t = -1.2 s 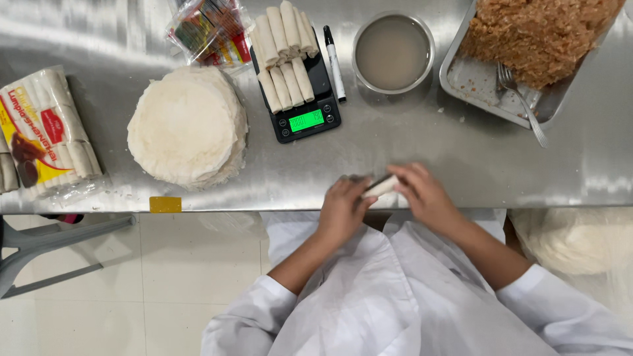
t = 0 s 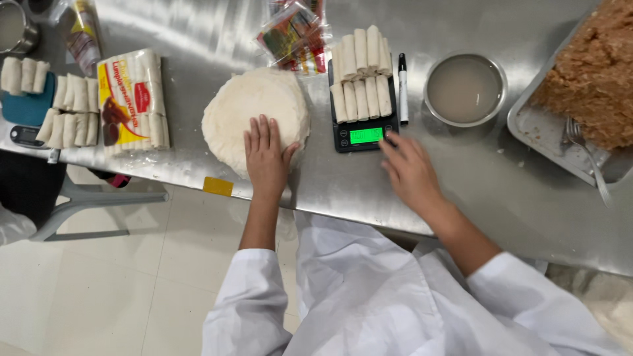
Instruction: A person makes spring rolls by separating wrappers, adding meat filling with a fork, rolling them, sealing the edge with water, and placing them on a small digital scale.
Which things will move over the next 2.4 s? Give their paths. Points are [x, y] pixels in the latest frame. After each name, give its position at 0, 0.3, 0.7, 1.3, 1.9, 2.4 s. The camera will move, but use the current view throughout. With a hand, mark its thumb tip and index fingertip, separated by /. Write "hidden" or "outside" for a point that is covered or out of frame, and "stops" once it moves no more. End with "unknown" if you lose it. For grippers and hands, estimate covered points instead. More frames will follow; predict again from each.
thin bunch of round white wrappers: [255, 117] [264, 115] [432, 191] [431, 186] [437, 183] [435, 181]
left hand: [298, 142]/[274, 119] [252, 128]/[253, 128] [392, 175]/[392, 176] [385, 204]/[386, 203] [409, 211]/[403, 197] [398, 210]/[399, 203]
right hand: [385, 163]/[380, 142] [372, 210]/[364, 188] [456, 197]/[472, 178] [416, 217]/[418, 199] [416, 214]/[414, 197] [410, 209]/[407, 198]

